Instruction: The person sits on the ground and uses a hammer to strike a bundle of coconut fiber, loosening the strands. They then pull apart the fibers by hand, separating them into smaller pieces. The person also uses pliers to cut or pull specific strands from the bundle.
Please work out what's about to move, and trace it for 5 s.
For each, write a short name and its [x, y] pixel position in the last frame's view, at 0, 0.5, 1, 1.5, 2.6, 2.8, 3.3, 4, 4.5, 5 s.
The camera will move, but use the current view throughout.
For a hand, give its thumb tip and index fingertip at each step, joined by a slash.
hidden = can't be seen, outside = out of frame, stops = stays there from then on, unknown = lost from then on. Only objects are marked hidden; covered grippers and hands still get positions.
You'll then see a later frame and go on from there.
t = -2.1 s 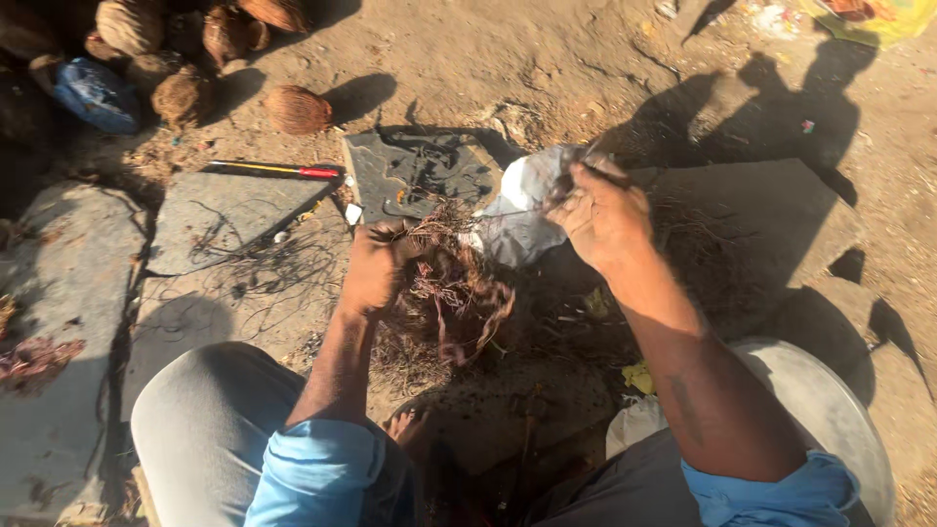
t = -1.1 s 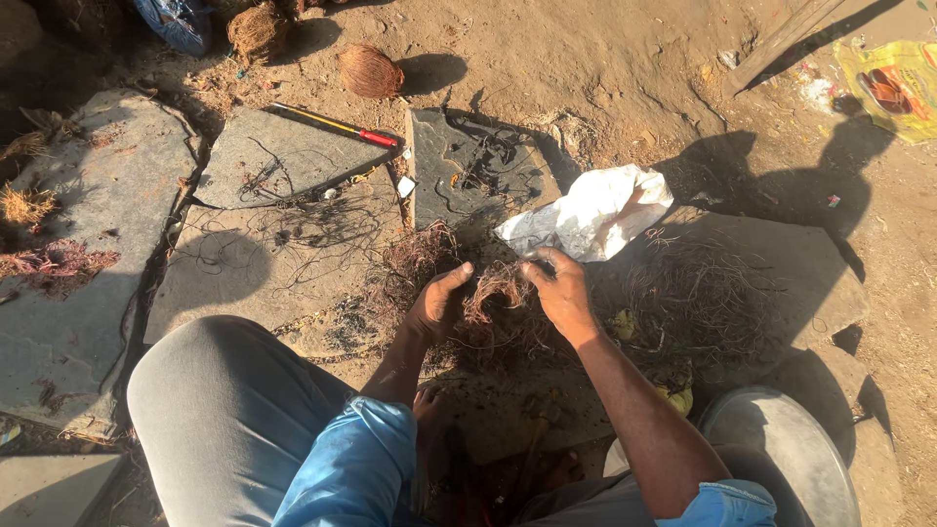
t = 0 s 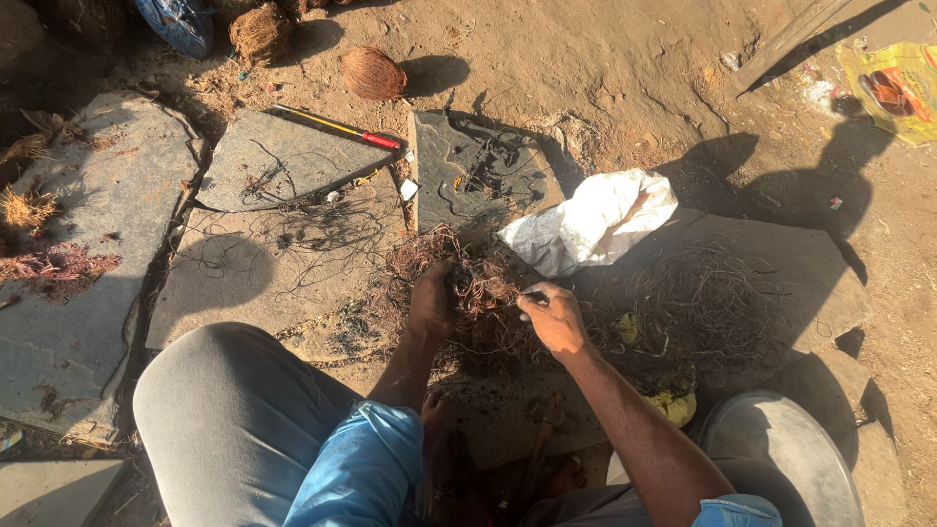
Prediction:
tangled reddish-brown bundle of wiry strands: [485, 296] [487, 299] [488, 299] [517, 310] [526, 307] [532, 299] [519, 295] [507, 302] [507, 296] [495, 302]
left hand: [450, 263]/[458, 268] [454, 258]/[462, 277] [466, 265]/[476, 268] [483, 282]/[481, 275] [515, 284]/[481, 257] [533, 289]/[501, 249] [472, 310]/[495, 298] [455, 288]/[459, 281] [542, 325]/[538, 300] [480, 237]/[490, 259]
right hand: [520, 298]/[522, 294] [509, 289]/[511, 285] [506, 292]/[508, 283] [544, 272]/[542, 268] [558, 285]/[550, 280] [562, 278]/[554, 271] [578, 278]/[573, 271] [590, 293]/[589, 288] [579, 259]/[576, 258] [518, 318]/[525, 303]

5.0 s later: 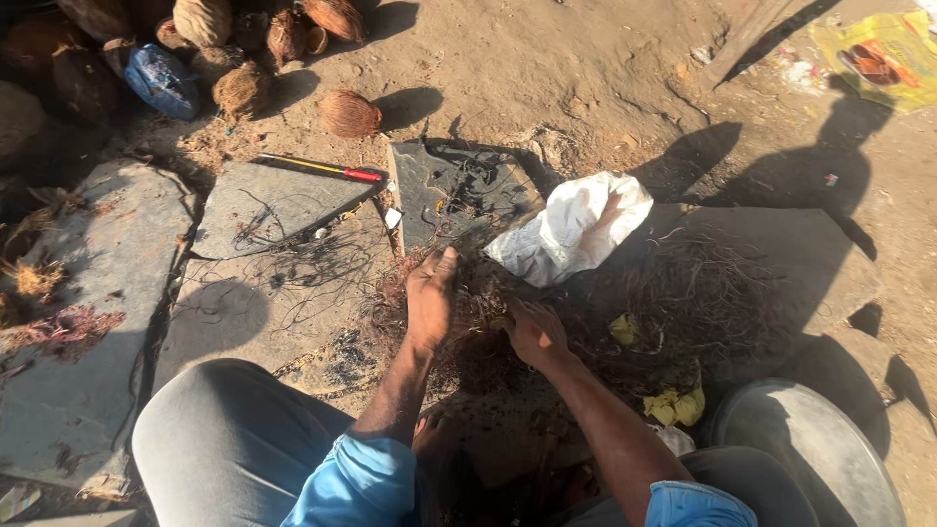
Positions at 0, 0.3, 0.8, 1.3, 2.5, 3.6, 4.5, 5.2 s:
tangled reddish-brown bundle of wiry strands: [477, 310] [468, 323] [468, 318] [458, 325] [474, 331] [469, 327] [490, 343] [488, 334]
left hand: [447, 249]/[464, 269] [295, 200]/[306, 224] [283, 163]/[274, 195] [325, 180]/[324, 199] [324, 161]/[326, 181] [239, 109]/[245, 150] [221, 201]/[214, 208] [415, 281]/[418, 277]
right hand: [506, 324]/[512, 308] [565, 331]/[566, 329] [560, 346]/[567, 335] [417, 301]/[411, 283] [534, 374]/[529, 366] [488, 319]/[484, 314] [522, 326]/[540, 320] [519, 325]/[528, 317]

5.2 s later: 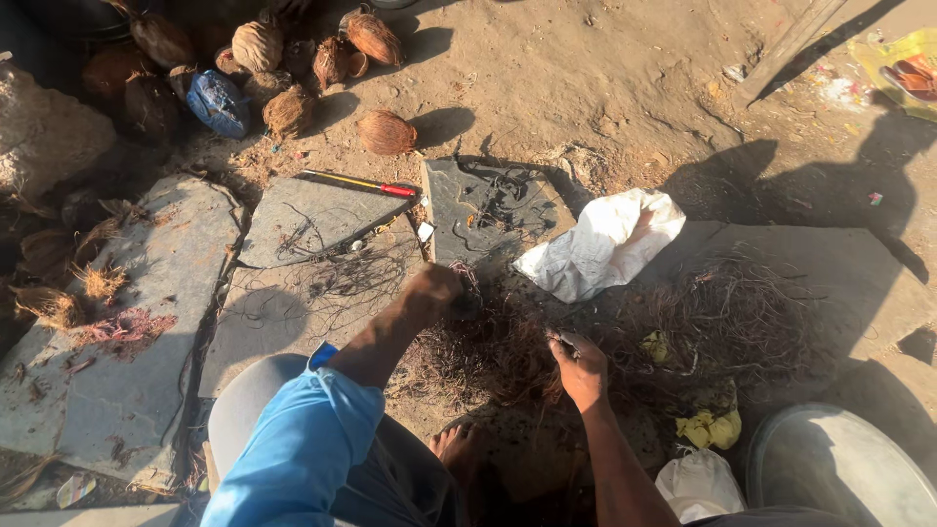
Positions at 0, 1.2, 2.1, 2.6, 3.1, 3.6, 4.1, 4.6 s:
tangled reddish-brown bundle of wiry strands: [520, 351] [515, 337] [540, 344] [541, 349] [560, 345] [534, 339] [544, 343] [560, 344]
left hand: [452, 294]/[455, 290] [503, 300]/[509, 296] [527, 322]/[531, 309] [427, 304]/[418, 312] [554, 311]/[554, 310] [527, 295]/[527, 294] [533, 298]/[538, 299] [547, 329]/[547, 327]
right hand: [552, 344]/[560, 337] [554, 326]/[555, 288] [565, 298]/[570, 287] [660, 278]/[660, 273] [595, 295]/[597, 278] [563, 315]/[568, 307] [556, 314]/[562, 300] [590, 303]/[580, 298]

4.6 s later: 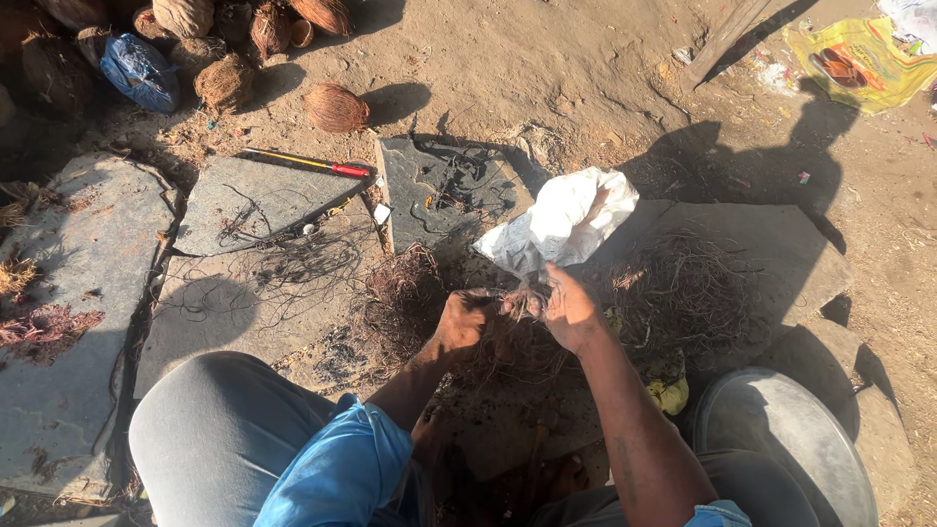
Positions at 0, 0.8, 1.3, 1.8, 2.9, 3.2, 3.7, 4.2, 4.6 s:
tangled reddish-brown bundle of wiry strands: [515, 322] [491, 321] [491, 316] [511, 323] [513, 325] [502, 325] [515, 330] [525, 340] [509, 331]
left hand: [502, 309]/[502, 307] [448, 269]/[442, 265] [463, 271]/[462, 266] [503, 297]/[503, 284] [450, 259]/[453, 260] [471, 263]/[476, 270] [490, 273]/[490, 283] [494, 303]/[494, 292] [464, 312]/[464, 316]
right hand: [542, 280]/[532, 276] [568, 302]/[563, 298] [539, 289]/[537, 286] [534, 266]/[532, 263] [644, 238]/[648, 228] [521, 291]/[534, 264] [536, 282]/[533, 279] [578, 251]/[574, 248] [647, 238]/[645, 237]

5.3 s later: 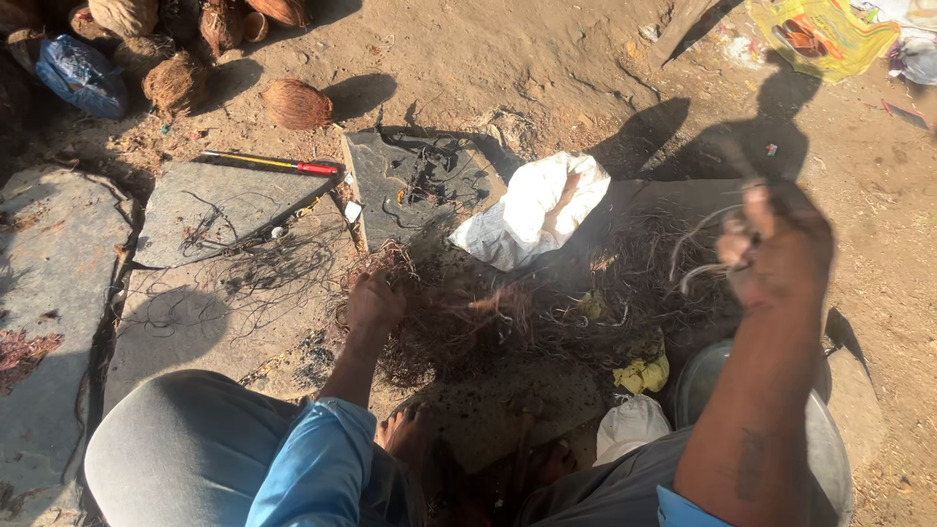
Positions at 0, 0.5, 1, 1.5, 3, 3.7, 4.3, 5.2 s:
tangled reddish-brown bundle of wiry strands: [461, 319] [462, 331] [462, 331] [462, 331] [495, 296] [477, 312] [456, 323] [486, 321]
left hand: [402, 283]/[385, 269] [527, 278]/[534, 268] [394, 231]/[398, 233] [282, 266]/[265, 276] [400, 264]/[398, 239] [461, 295]/[464, 278] [420, 257]/[419, 258] [477, 319]/[459, 275]
right hand: [758, 198]/[757, 198] [547, 230]/[542, 217] [481, 266]/[474, 236] [532, 243]/[534, 230] [525, 255]/[519, 251] [477, 296]/[486, 276] [472, 283]/[474, 256] [659, 253]/[659, 232]

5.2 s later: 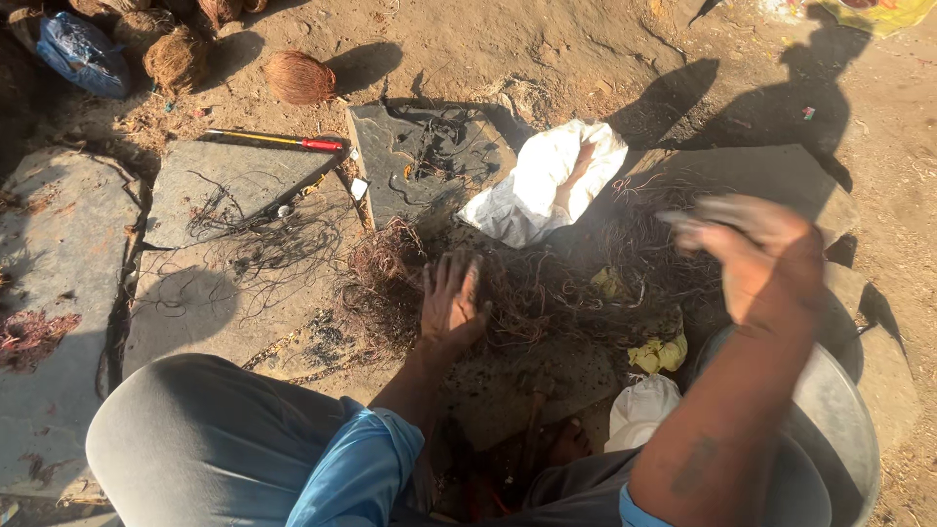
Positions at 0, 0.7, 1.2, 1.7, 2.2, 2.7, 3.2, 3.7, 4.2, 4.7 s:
tangled reddish-brown bundle of wiry strands: [498, 300] [478, 293] [480, 296] [473, 296] [480, 296] [481, 292] [488, 303] [467, 314] [471, 310] [469, 319]
left hand: [490, 298]/[472, 253] [463, 314]/[462, 309] [412, 274]/[413, 283] [450, 278]/[435, 256] [456, 306]/[441, 293] [469, 324]/[460, 320] [484, 273]/[491, 253] [458, 278]/[468, 264] [451, 263]/[453, 247] [461, 268]/[468, 262]
right hand: [682, 233]/[683, 209] [496, 296]/[501, 272] [543, 272]/[550, 261] [475, 322]/[483, 295] [520, 287]/[521, 269] [511, 253]/[511, 247] [513, 247]/[512, 232] [483, 270]/[486, 260] [489, 269]/[494, 257] [485, 275]/[484, 258]

